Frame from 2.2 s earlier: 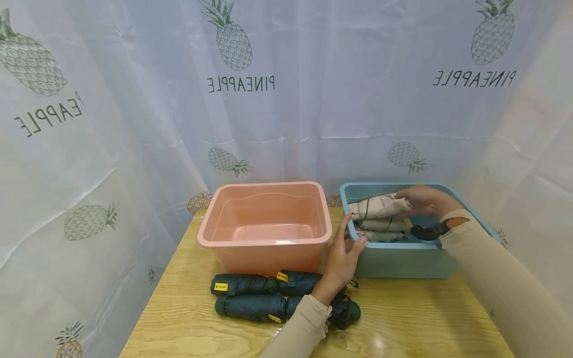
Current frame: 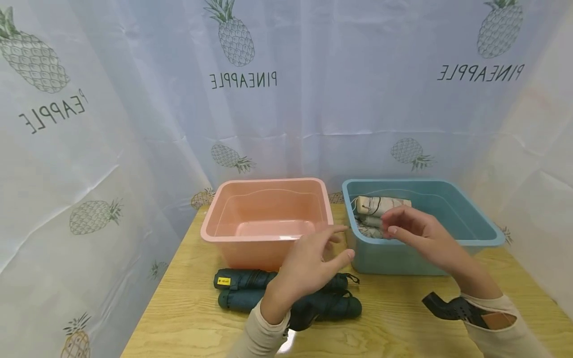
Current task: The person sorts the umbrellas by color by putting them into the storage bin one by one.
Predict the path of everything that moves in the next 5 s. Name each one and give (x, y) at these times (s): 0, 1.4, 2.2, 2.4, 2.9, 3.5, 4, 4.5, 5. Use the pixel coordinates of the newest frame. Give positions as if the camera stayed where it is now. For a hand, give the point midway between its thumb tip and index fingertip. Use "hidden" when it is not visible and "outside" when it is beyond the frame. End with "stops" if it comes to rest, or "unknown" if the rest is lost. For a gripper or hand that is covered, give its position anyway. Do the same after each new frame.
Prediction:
dark green folded umbrella: (326, 307) (326, 307) (323, 304) (325, 305) (327, 305) (325, 302) (324, 299) (325, 295) (326, 284)
left hand: (353, 242) (208, 211) (205, 213) (205, 216) stops
right hand: (389, 228) (350, 293) (348, 309) (348, 312) (350, 311) (347, 302) (344, 295) (348, 292) (351, 283)

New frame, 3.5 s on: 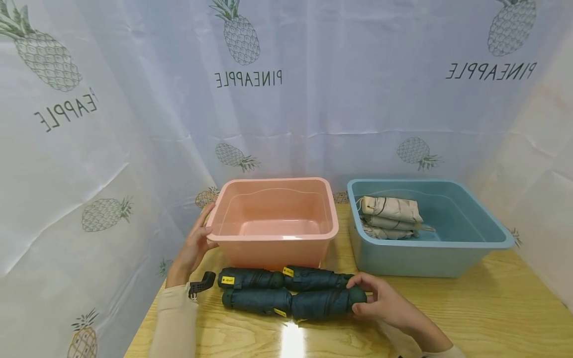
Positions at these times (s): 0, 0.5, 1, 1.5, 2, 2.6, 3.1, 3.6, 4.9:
dark green folded umbrella: (329, 302) (328, 299) (329, 295) (330, 284) (324, 269) (318, 242) (311, 213) (291, 199) (276, 205)
right hand: (351, 303) (348, 296) (352, 293) (355, 284) (354, 266) (350, 238) (339, 208) (311, 189) (280, 196)

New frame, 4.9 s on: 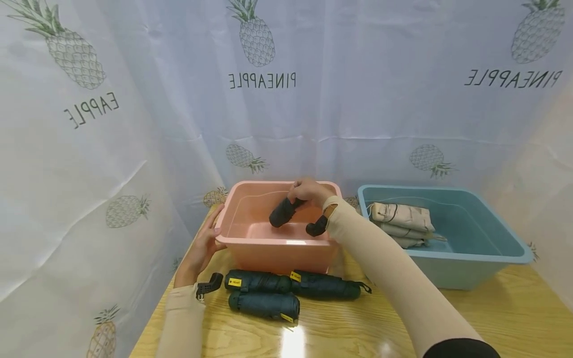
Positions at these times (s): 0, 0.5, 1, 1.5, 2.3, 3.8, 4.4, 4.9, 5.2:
dark green folded umbrella: (286, 209) (287, 215) (293, 217) (294, 223) stops
right hand: (291, 199) (295, 204) (307, 204) (306, 205) (321, 206) (341, 284) (348, 296) (348, 295) (346, 290)

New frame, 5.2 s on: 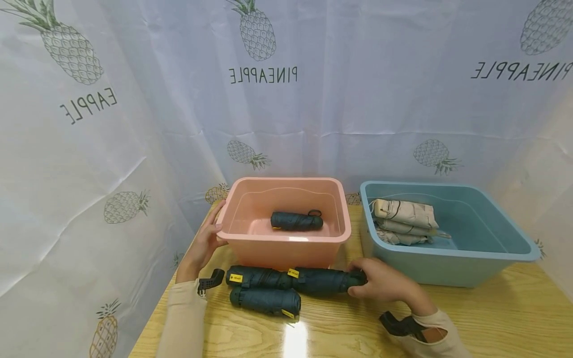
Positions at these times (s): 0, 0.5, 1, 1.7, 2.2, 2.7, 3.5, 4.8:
dark green folded umbrella: (327, 281) (324, 278) (323, 275) (322, 263) (322, 259) (325, 251) (305, 207) (280, 193)
right hand: (349, 288) (341, 278) (340, 273) (344, 261) (348, 255) (352, 247) (338, 205) (288, 187)

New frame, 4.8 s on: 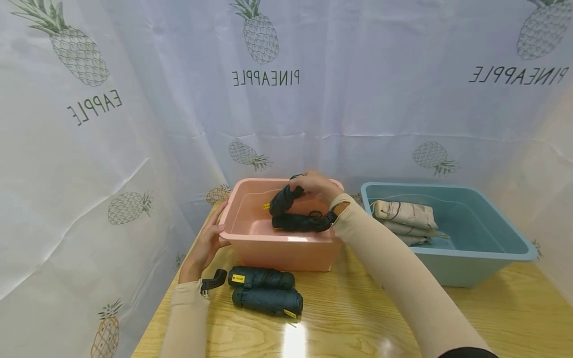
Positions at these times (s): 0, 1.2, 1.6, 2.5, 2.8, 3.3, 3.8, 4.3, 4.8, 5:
dark green folded umbrella: (286, 198) (299, 213) (304, 214) stops
right hand: (292, 190) (306, 188) (307, 185) (306, 210) (310, 238) (301, 282) (297, 293) (288, 306) (289, 311) (290, 312)

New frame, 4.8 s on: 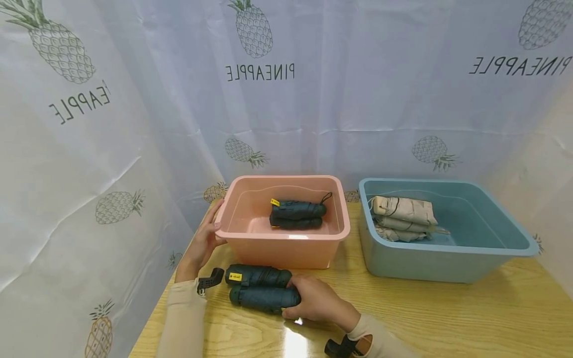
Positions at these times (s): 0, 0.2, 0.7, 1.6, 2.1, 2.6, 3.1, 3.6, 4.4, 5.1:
dark green folded umbrella: (265, 297) (266, 298) (267, 297) (270, 292) (273, 288) (274, 282) (274, 277) (281, 266) (296, 208) (287, 193)
right hand: (284, 308) (285, 309) (285, 304) (284, 291) (286, 287) (289, 280) (294, 273) (307, 261) (320, 204) (296, 182)

